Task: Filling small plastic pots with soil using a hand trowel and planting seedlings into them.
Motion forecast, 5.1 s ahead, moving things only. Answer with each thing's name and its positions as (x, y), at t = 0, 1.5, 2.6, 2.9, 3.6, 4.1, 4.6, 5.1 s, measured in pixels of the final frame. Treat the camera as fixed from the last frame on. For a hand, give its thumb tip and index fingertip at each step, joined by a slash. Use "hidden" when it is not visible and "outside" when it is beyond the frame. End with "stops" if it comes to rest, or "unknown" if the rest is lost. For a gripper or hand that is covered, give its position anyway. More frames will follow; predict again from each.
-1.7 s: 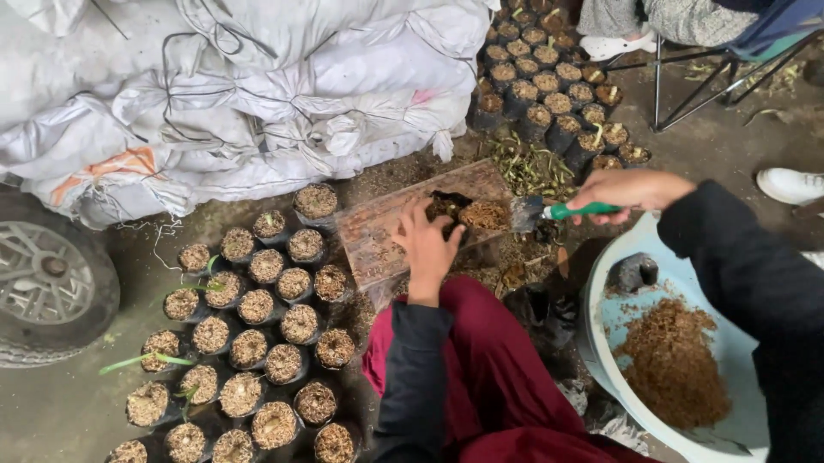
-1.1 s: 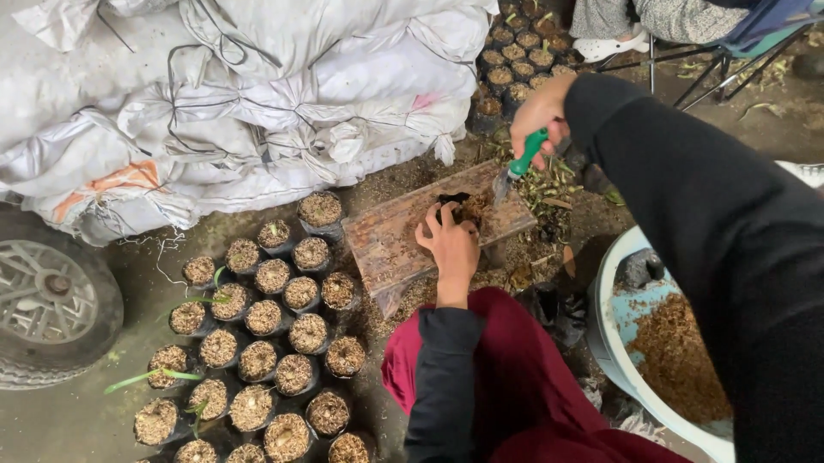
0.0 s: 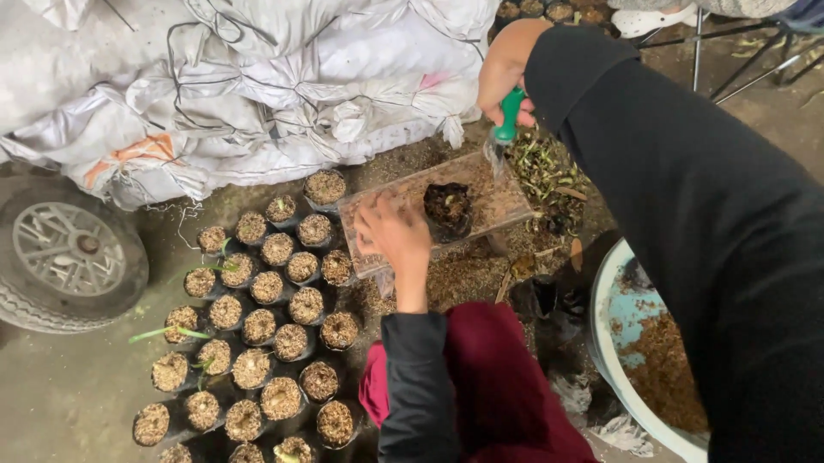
green-handled hand trowel: (501, 139) (697, 381) (652, 367) (654, 366) (677, 258) (523, 202) (503, 180) (504, 195)
left hand: (411, 206)/(395, 190) (441, 219)/(432, 197) (447, 198)/(433, 183) (442, 198)/(426, 183) (425, 195)/(402, 189) (431, 199)/(426, 212) (432, 198)/(425, 211) (428, 195)/(419, 208)
right hand: (502, 120)/(535, 121) (726, 394)/(742, 407) (676, 389)/(694, 414) (683, 389)/(683, 411) (714, 284)/(704, 296) (550, 202)/(572, 232) (530, 183)/(542, 200) (528, 207)/(548, 215)

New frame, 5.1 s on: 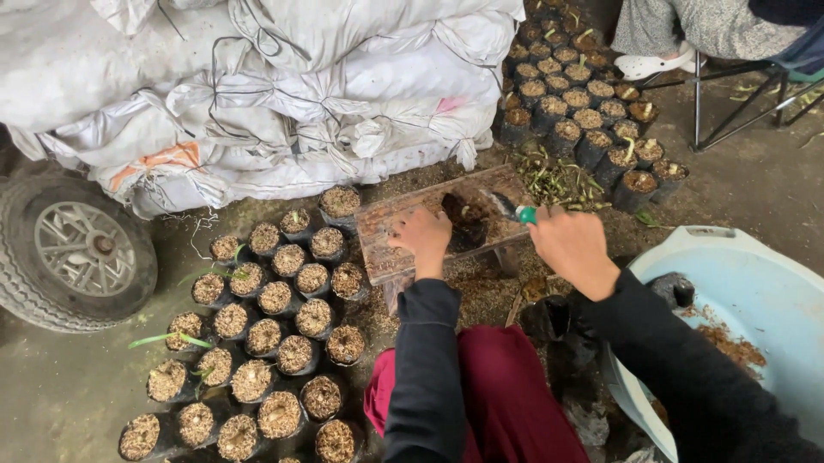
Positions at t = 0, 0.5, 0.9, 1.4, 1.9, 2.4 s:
green-handled hand trowel: (512, 210) (516, 205) (497, 219) (496, 221) (498, 227) (632, 262)
right hand: (534, 221)/(553, 229) (534, 217)/(557, 223) (521, 225)/(535, 238) (526, 223)/(541, 250) (525, 230)/(550, 251) (654, 301)/(669, 308)

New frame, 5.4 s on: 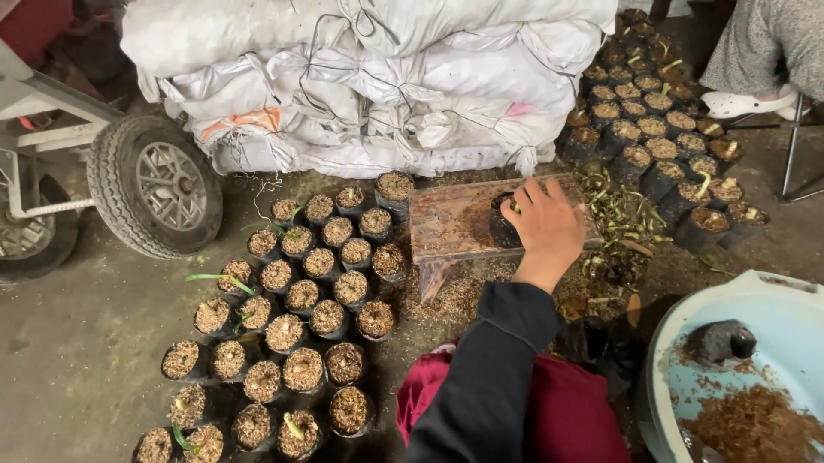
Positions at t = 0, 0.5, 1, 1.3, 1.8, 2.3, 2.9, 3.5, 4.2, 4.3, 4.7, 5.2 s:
green-handled hand trowel: (698, 446) (698, 446) (698, 446) (698, 446) (698, 446) (698, 446) (698, 446) (698, 446) outside outside outside (735, 435)
left hand: (580, 209)/(550, 185) (577, 210)/(546, 189) (571, 212)/(542, 191) (567, 212)/(538, 192) (508, 216)/(484, 193) (484, 226)/(462, 209) (499, 217)/(477, 201) (485, 198)/(472, 177) (472, 200)/(458, 182) (471, 199)/(459, 181) (478, 197)/(467, 181) (472, 200)/(459, 183)

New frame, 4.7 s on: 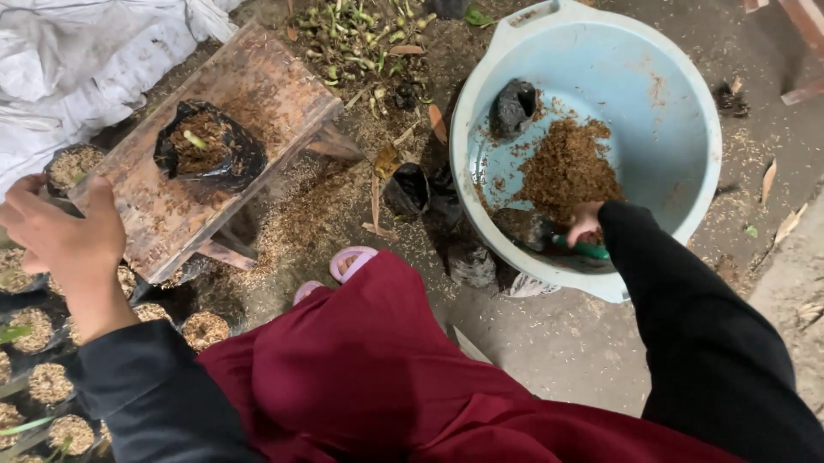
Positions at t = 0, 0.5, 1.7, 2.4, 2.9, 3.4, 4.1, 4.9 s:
green-handled hand trowel: (551, 238) (542, 202) (522, 173) (533, 232) (525, 234) (555, 212) (472, 150) (295, 163)
left hand: (95, 179)/(38, 176) (100, 185)/(38, 183) (131, 212)/(73, 198) (153, 174)/(111, 172) (147, 166)/(113, 167) (140, 181)/(109, 180) (186, 205)/(166, 204) (207, 201)/(220, 204)
right hand: (572, 247)/(578, 242) (560, 202)/(558, 214) (541, 188)/(539, 176) (558, 243)/(557, 251) (549, 246)/(546, 267) (586, 238)/(565, 240) (507, 191)/(494, 194) (326, 204)/(334, 202)

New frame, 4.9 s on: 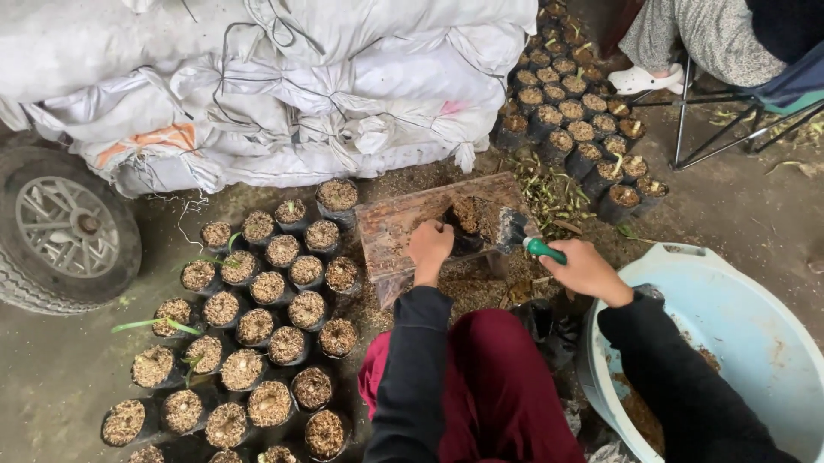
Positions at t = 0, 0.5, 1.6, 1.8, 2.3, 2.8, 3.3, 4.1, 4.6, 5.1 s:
green-handled hand trowel: (515, 233) (525, 243) (657, 454) (651, 451) (637, 411) (631, 374) (676, 341) (521, 229) (524, 228) (683, 361)
left hand: (445, 228)/(443, 234) (441, 223)/(438, 232) (418, 215)/(413, 216) (417, 212)/(414, 208) (422, 211)/(414, 206) (419, 217)/(411, 210) (416, 213)/(407, 204) (434, 208)/(424, 208) (440, 205)/(429, 204) (434, 217)/(420, 204)
right hand: (542, 261)/(542, 264) (550, 263)/(548, 243) outside outside (657, 430)/(660, 430) (646, 395)/(633, 401) (691, 364)/(679, 373) (541, 259)/(538, 265) (535, 256)/(549, 240) (695, 396)/(706, 397)

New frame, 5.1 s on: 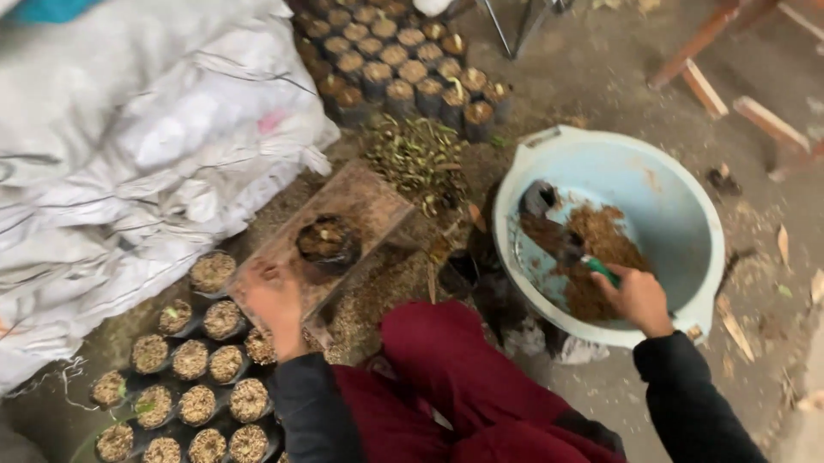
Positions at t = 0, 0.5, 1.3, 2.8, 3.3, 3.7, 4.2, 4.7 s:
green-handled hand trowel: (575, 252) (595, 311) (575, 299) (555, 298) (581, 297) (552, 236) (383, 202) (333, 202)
right hand: (596, 279)/(606, 272) (622, 311)/(624, 316) (599, 308)/(600, 312) (570, 309)/(583, 314) (609, 312)/(600, 318) (584, 257)/(581, 255) (417, 197)/(437, 203) (350, 188)/(370, 182)

